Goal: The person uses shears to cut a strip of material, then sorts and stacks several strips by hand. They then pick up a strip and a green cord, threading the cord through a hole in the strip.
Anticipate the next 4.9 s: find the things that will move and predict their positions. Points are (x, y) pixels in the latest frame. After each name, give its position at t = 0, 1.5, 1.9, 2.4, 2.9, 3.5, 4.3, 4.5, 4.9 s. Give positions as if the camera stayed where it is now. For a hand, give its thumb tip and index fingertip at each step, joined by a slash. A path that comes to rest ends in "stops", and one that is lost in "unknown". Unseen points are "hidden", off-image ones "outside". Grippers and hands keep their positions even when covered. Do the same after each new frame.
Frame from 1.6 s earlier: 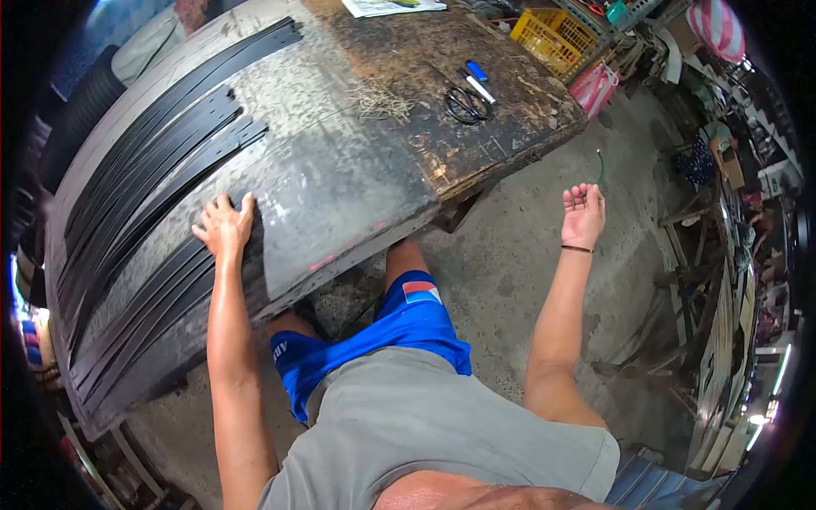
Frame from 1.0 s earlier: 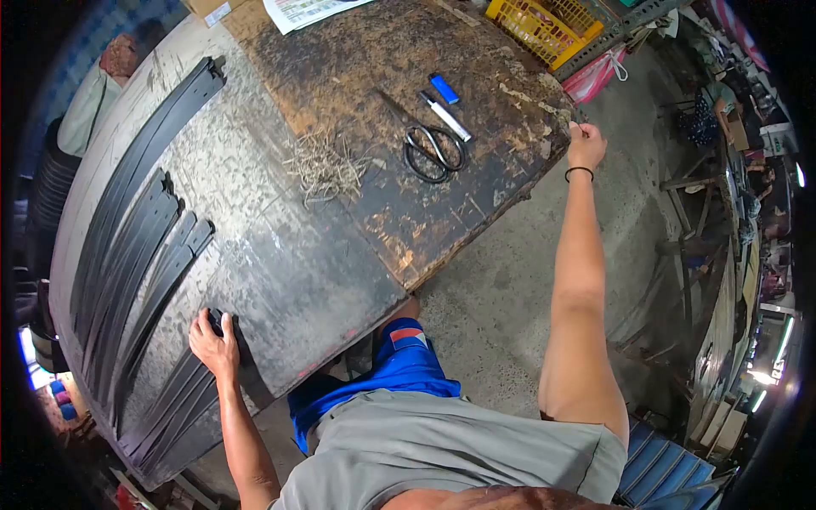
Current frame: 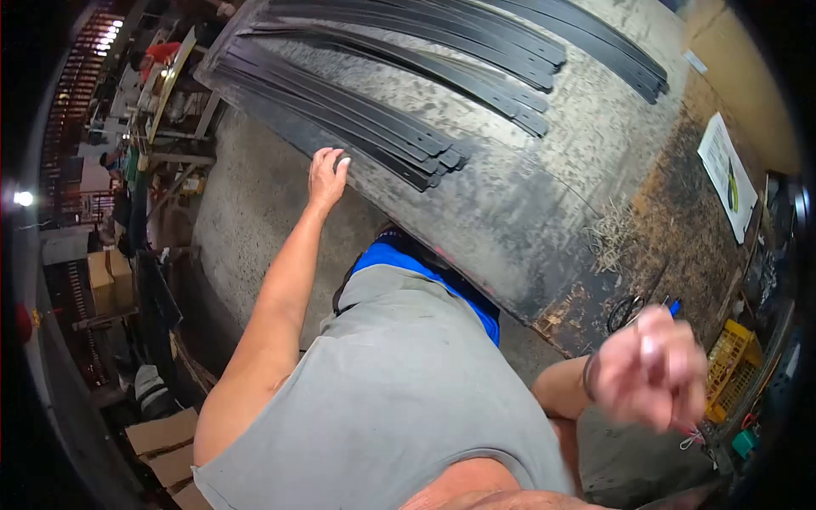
bundle of black leather strips: (342, 112) (286, 91) (180, 102) (108, 217) (118, 273) (134, 293) (107, 321) (97, 331) (97, 343)
left hand: (347, 160)/(339, 149) (281, 94)/(301, 96) (167, 134)/(183, 97) (99, 223)/(97, 199) (116, 283)/(109, 259) (125, 315)/(120, 292) (98, 324)/(98, 317) (90, 332)/(90, 323) (92, 356)/(91, 337)
right hand: (664, 394)/(674, 375) (305, 99)/(319, 90) (199, 120)/(207, 98) (116, 226)/(106, 181) (123, 257)/(115, 239) (134, 275)/(139, 279) (122, 290)/(130, 300) (112, 292)/(119, 309) (109, 310)/(114, 326)

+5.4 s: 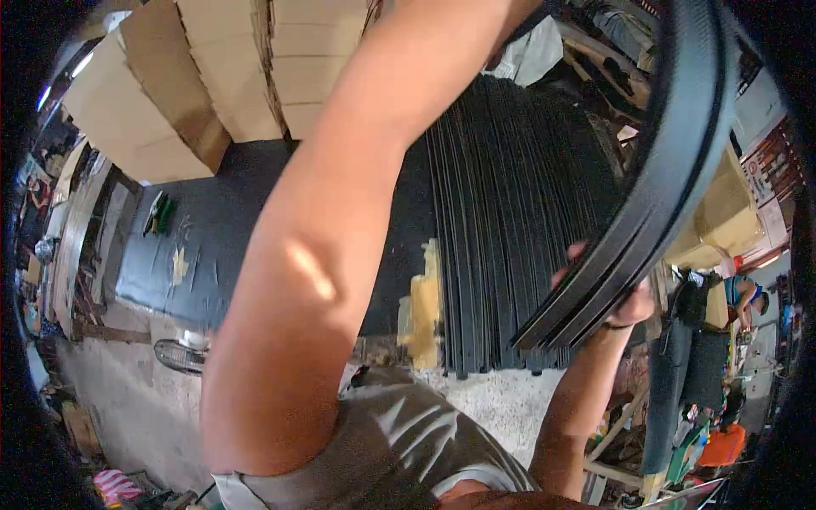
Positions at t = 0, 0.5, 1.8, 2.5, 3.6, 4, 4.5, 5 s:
bundle of black leather strips: (682, 127) (470, 234) (465, 270) (457, 279) (468, 239) (462, 247) stops
right hand: (638, 291)/(603, 230) (483, 314)/(479, 300) (519, 380)/(498, 369) (523, 365)/(507, 349) (476, 351)/(489, 340) (484, 368)/(498, 358) (480, 423)/(489, 424) (432, 480)/(432, 484)

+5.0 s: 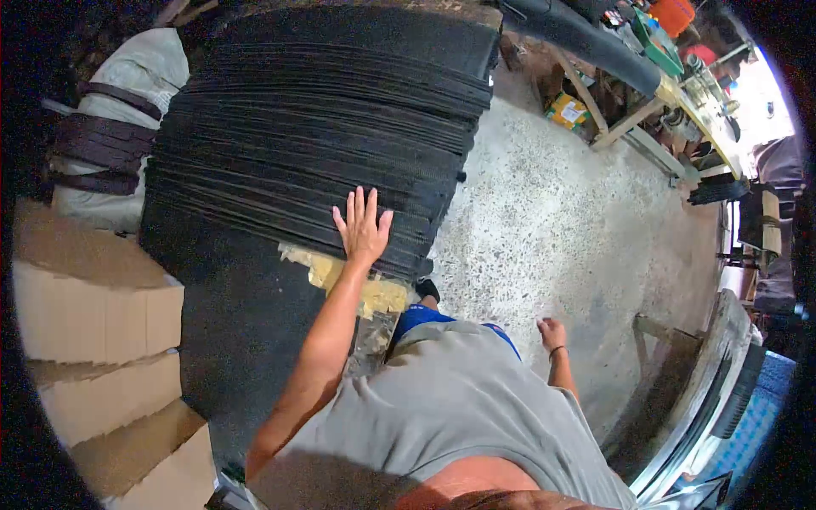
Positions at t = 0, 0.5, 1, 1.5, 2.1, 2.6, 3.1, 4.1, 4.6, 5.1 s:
left hand: (387, 213)/(372, 191) outside outside (732, 458)/(725, 458) (657, 479)/(656, 478) (655, 448)/(666, 441) (619, 494)/(626, 492) outside (627, 495)/(633, 495) (632, 493)/(635, 493)
right hand: (538, 321)/(543, 320) (559, 394)/(557, 394) (496, 432)/(493, 432) (531, 444)/(528, 445) (539, 484)/(536, 481) (560, 501)/(556, 501) outside outside outside outside

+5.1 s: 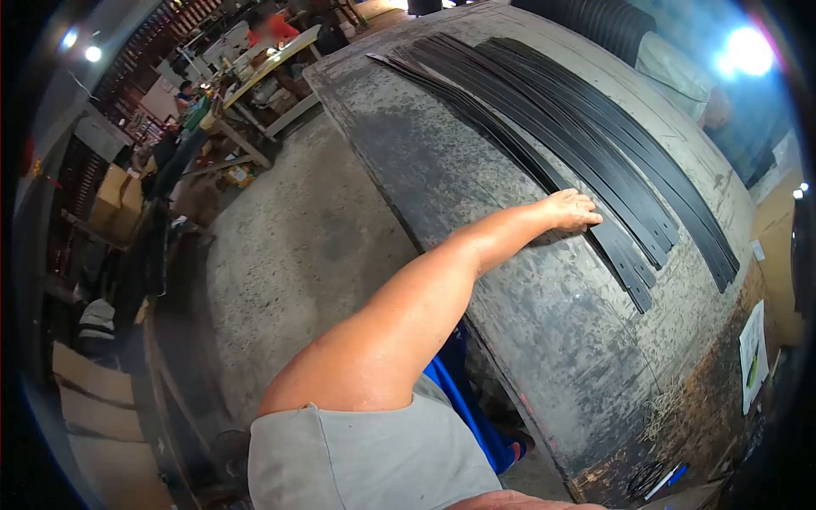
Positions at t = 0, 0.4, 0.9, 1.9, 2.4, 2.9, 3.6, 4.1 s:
single black leather strip: (542, 170) (507, 158) (431, 271) (425, 284) (452, 271) (490, 272) (483, 259) (485, 258)
short green cord: hidden outside hidden hidden hidden outside (602, 401) (580, 392)
left hand: (586, 232)/(596, 223) (562, 219)/(572, 214) (525, 441)/(545, 435) outside (552, 451)/(569, 453) (541, 358)/(562, 355) (565, 377)/(567, 375) (565, 372)/(564, 371)
right hand: (626, 469)/(627, 468) outside outside (557, 490)/(554, 489) outside outside (594, 418)/(591, 420) (576, 409)/(577, 413)

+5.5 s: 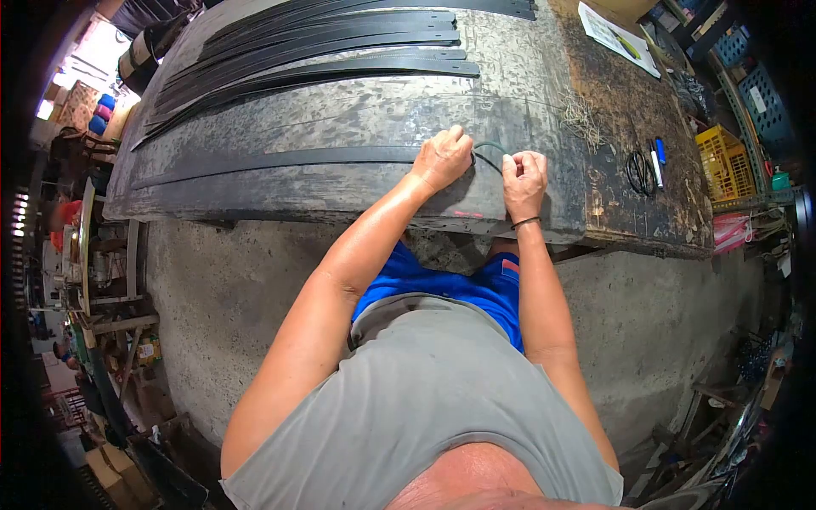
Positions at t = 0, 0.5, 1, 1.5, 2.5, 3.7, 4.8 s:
single black leather strip: (306, 156) (305, 157) (305, 157) (300, 156) (289, 155) hidden (295, 154)
short green cord: (493, 145) (491, 146) (519, 130) (532, 130) (481, 155) hidden (501, 135)
left hand: (466, 149)/(463, 150) (465, 151)/(462, 150) (470, 222)/(470, 212) (457, 156)/(453, 151) (445, 160)/(446, 152) unknown
right hand: (507, 158)/(513, 161) (504, 159)/(510, 162) (526, 151)/(527, 158) (537, 156)/(534, 160) (499, 174)/(503, 175) unknown

